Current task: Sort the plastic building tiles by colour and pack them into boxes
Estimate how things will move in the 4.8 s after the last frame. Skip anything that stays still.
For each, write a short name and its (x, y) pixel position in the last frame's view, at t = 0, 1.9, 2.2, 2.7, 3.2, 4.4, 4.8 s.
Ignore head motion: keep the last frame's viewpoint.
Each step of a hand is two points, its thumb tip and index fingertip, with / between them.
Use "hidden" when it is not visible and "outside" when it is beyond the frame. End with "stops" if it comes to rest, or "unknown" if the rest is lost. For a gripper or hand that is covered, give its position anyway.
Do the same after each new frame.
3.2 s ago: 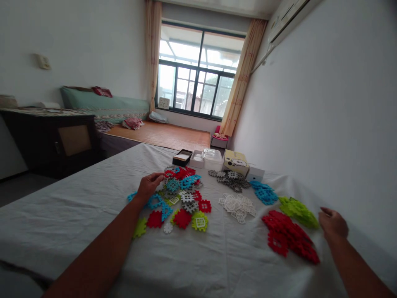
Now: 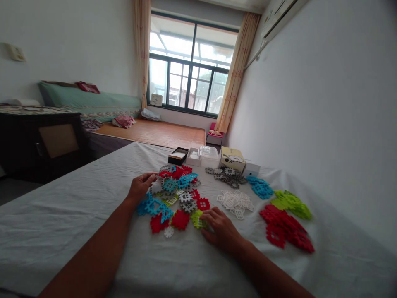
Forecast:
solid lime green square tile: hidden (198, 218) (198, 218) (198, 218) (199, 217) (314, 216) hidden
right hand: (206, 229)/(197, 221) (318, 210)/(317, 207) (287, 209)/(282, 206) (300, 197)/(299, 193) (198, 227)/(199, 214) (319, 203)/(313, 202) (222, 197)/(218, 192)

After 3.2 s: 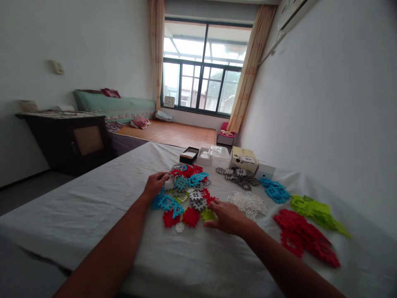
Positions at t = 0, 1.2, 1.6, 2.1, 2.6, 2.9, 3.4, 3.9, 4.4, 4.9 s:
solid lime green square tile: (208, 215) (340, 226) hidden hidden hidden hidden hidden hidden hidden hidden
red tile with window holes: (212, 201) (212, 201) (212, 201) (219, 197) (309, 229) hidden hidden hidden hidden hidden
grey tile with window holes: (195, 196) (195, 196) (195, 196) (195, 196) (195, 196) (195, 196) (193, 198) (200, 191) (240, 169) hidden
right hand: (207, 225)/(209, 212) (347, 211)/(338, 210) (233, 197)/(228, 192) (220, 200)/(218, 201) (312, 233)/(308, 234) (281, 212)/(281, 208) (196, 204)/(195, 196) (206, 191)/(204, 190) (238, 167)/(236, 166) (204, 199)/(201, 199)

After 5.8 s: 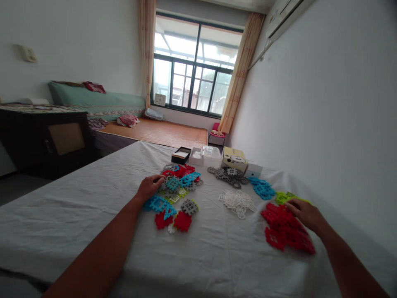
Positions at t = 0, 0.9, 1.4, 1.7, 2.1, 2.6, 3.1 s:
solid red square tile: (182, 221) (184, 218) (267, 206) (273, 215) hidden hidden hidden
grey perforated square tile: (190, 207) (190, 207) (190, 207) (190, 207) (190, 207) (195, 185) hidden
left hand: (165, 179)/(166, 179) (164, 180)/(166, 179) (164, 180)/(165, 180) (164, 181)/(166, 180) (160, 174)/(162, 173) (175, 162)/(176, 161) (157, 168)/(157, 167)
right hand: (287, 205)/(287, 208) (188, 223)/(182, 218) (273, 206)/(270, 204) (281, 227)/(279, 219) (195, 217)/(191, 204) (201, 189)/(197, 189) (211, 184)/(209, 180)

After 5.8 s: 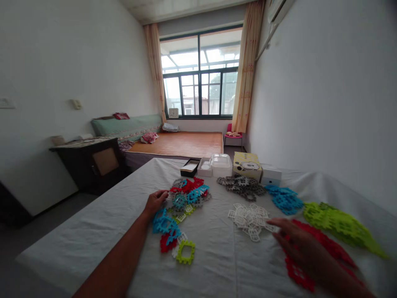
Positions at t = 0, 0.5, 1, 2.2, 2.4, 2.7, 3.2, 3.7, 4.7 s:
lime green open frame tile: (185, 252) (189, 221) (203, 212) (348, 224) hidden hidden hidden hidden hidden
grey tile with blue centre: (179, 201) (179, 201) (179, 201) (179, 201) (179, 201) (179, 201) (183, 207) (238, 184) hidden
left hand: (169, 193)/(169, 192) (173, 195)/(176, 196) (168, 194)/(171, 192) (169, 194)/(171, 192) (170, 194)/(172, 191) (174, 202)/(179, 197) (175, 199)/(178, 199) stops
right hand: (277, 236)/(268, 225) (189, 233)/(181, 223) (204, 209)/(202, 208) (367, 221)/(368, 216) (284, 204)/(280, 198) (194, 216)/(190, 209) (185, 213)/(183, 207) (245, 181)/(245, 179) (155, 245)/(153, 225)

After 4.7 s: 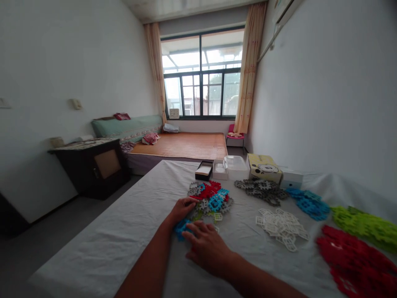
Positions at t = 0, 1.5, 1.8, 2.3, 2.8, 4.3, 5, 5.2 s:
blue ring-shaped frame tile: hidden (211, 221) (214, 219) (251, 203) (307, 193) hidden hidden hidden
right hand: (188, 257)/(182, 234) (210, 220)/(207, 209) (213, 213)/(213, 217) (258, 200)/(256, 200) (315, 188)/(314, 188) (230, 202)/(227, 199) unknown

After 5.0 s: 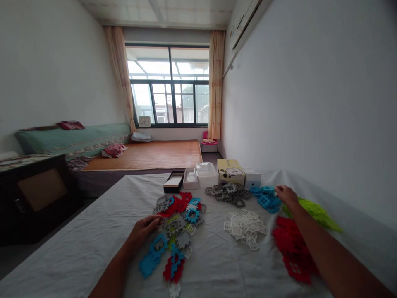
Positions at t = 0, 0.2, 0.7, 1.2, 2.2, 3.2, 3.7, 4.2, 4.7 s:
small blue frame tile: (192, 215) (192, 215) (191, 216) (223, 202) hidden hidden hidden hidden hidden
blue arch frame tile: (159, 245) (159, 245) (159, 245) (159, 245) (155, 250) (265, 188) hidden hidden hidden
solid blue square tile: (149, 263) (149, 263) (149, 263) (149, 263) (149, 263) (149, 263) (149, 263) (147, 267) (180, 237)

